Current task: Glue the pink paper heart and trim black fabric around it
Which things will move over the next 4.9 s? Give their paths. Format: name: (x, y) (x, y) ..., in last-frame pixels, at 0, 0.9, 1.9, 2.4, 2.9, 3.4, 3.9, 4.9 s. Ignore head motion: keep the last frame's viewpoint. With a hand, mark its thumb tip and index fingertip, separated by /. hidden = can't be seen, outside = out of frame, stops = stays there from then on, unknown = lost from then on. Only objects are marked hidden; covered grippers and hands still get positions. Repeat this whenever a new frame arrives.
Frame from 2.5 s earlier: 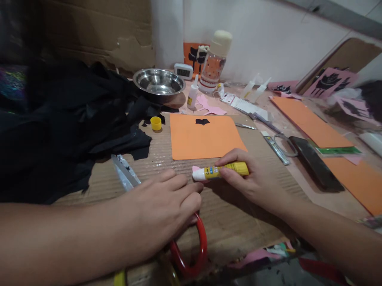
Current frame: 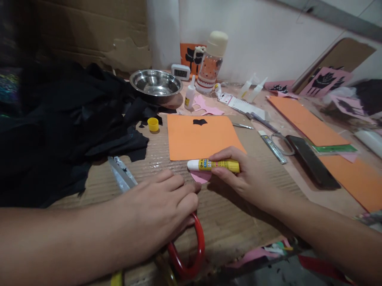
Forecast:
yellow glue stick: (213, 165) (215, 165) (227, 174) (232, 172) (232, 169) (245, 164) (221, 179) (227, 179)
left hand: (197, 214)/(193, 214) (197, 214)/(190, 213) (195, 213)/(190, 210) (197, 212)/(191, 210) (189, 191)/(187, 191) (186, 186)/(189, 180) stops
right hand: (210, 166)/(208, 164) (213, 165)/(211, 162) (226, 167)/(221, 173) (230, 166)/(225, 169) (231, 163)/(230, 170) (240, 156)/(239, 165) (216, 178)/(212, 178) (223, 176)/(217, 180)

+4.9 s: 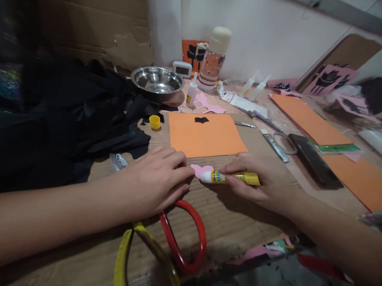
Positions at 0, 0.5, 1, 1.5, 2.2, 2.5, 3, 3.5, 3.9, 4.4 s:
yellow glue stick: (229, 177) (231, 175) (271, 221) (242, 234) (243, 164) (226, 165) (225, 170) stops
left hand: (188, 183)/(191, 178) (187, 184)/(192, 178) (187, 184)/(189, 178) (188, 185)/(189, 179) (187, 184)/(191, 179) (187, 182)/(192, 178) (182, 174)/(181, 171) (186, 167)/(187, 174) (187, 155)/(182, 172) (196, 224)/(193, 239)
right hand: (225, 174)/(219, 178) (228, 173)/(222, 175) (217, 200)/(233, 193) (209, 208)/(216, 201) (223, 171)/(225, 156) (224, 164)/(220, 161) (222, 166)/(219, 168) stops

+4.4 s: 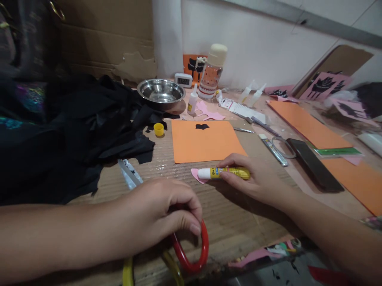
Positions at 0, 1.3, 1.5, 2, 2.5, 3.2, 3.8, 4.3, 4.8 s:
left hand: (198, 224)/(196, 238) (205, 202)/(200, 209) (205, 197)/(201, 205) (195, 231)/(195, 225) (197, 218)/(204, 221) (204, 221)/(196, 228) (209, 183)/(184, 206) outside (196, 192)/(189, 194)

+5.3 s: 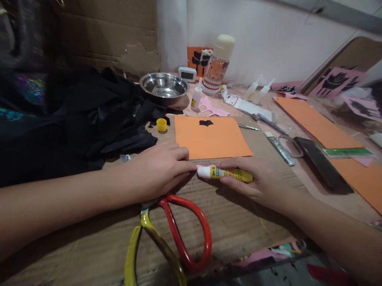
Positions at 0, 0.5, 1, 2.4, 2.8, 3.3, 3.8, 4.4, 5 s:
yellow glue stick: (224, 173) (246, 172) (223, 173) (255, 129) (257, 138) (247, 141) (246, 143) (238, 151) (237, 158)
yellow glue stick cap: (162, 125) (162, 125) (162, 125) (162, 125) (163, 124) (162, 120) (162, 124) (159, 114) (190, 161)
pink paper heart with black backing: (201, 168) (205, 172) (200, 168) (205, 169) (181, 122) (171, 135) (168, 136) stops
left hand: (192, 173)/(195, 173) (190, 173)/(195, 172) (192, 172)/(193, 172) (192, 172)/(193, 172) (173, 135)/(175, 119) (163, 133)/(164, 135) (163, 136)/(156, 135) (165, 121)/(162, 114) (190, 172)/(188, 165)
right hand: (220, 177)/(214, 171) (242, 168)/(236, 169) (220, 177)/(212, 170) (261, 134)/(246, 142) (255, 145)/(245, 142) (245, 145)/(237, 147) (243, 146)/(238, 150) (232, 155)/(232, 155) (225, 168)/(231, 158)

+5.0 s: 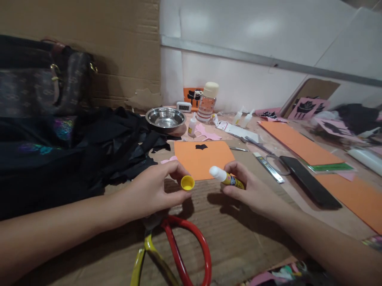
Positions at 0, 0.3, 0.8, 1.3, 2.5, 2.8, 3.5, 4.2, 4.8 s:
yellow glue stick: (227, 178) (223, 177) (231, 180) (230, 182) (224, 191) (220, 189) (222, 191) (215, 195) (212, 200)
yellow glue stick cap: (187, 183) (190, 189) (190, 191) (190, 193) (191, 195) (191, 196) (191, 196) (191, 197) (191, 199)
left hand: (188, 192)/(186, 186) (190, 200)/(188, 192) (189, 201)/(187, 194) (189, 203)/(187, 195) (191, 205)/(191, 196) (191, 205)/(191, 197) (191, 206)/(192, 198) (191, 208)/(193, 199) (193, 210)/(195, 202)
right hand: (217, 187)/(223, 178) (223, 182)/(223, 181) (220, 191)/(224, 179) (221, 195)/(222, 178) (221, 194)/(217, 190) (222, 189)/(212, 191) (216, 207)/(215, 186) (217, 194)/(213, 201) (218, 193)/(211, 201)

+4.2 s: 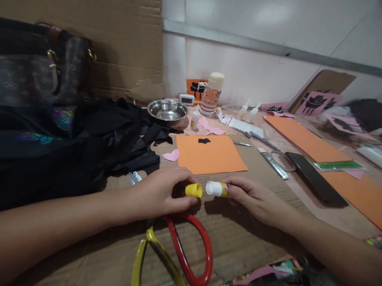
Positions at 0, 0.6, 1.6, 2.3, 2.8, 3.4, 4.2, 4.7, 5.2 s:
yellow glue stick: (221, 189) (217, 195) (214, 205) (241, 132) (234, 121) stops
yellow glue stick cap: (194, 191) (195, 193) (204, 196) (227, 129) (237, 113) stops
pink paper heart with black backing: (171, 155) (171, 155) (171, 155) (174, 155) (174, 155) (175, 156) (196, 183) (213, 193) (216, 193)
orange card with black cutout: (209, 154) (209, 154) (209, 154) (209, 154) (209, 154) (203, 154) (211, 179) stops
left hand: (194, 201)/(195, 192) (195, 204)/(197, 196) (204, 224)/(197, 192) (169, 156)/(172, 150) (169, 157)/(176, 153) (171, 157)/(173, 156) (190, 178)/(188, 181) (207, 187)/(203, 190) (214, 196)/(208, 192)
right hand: (220, 189)/(216, 195) (221, 187)/(213, 195) (221, 221)/(196, 207) (236, 136)/(235, 131) (230, 117)/(233, 111) (205, 167)/(199, 145) (218, 194)/(207, 176) (225, 209)/(217, 208) (227, 194)/(227, 201)

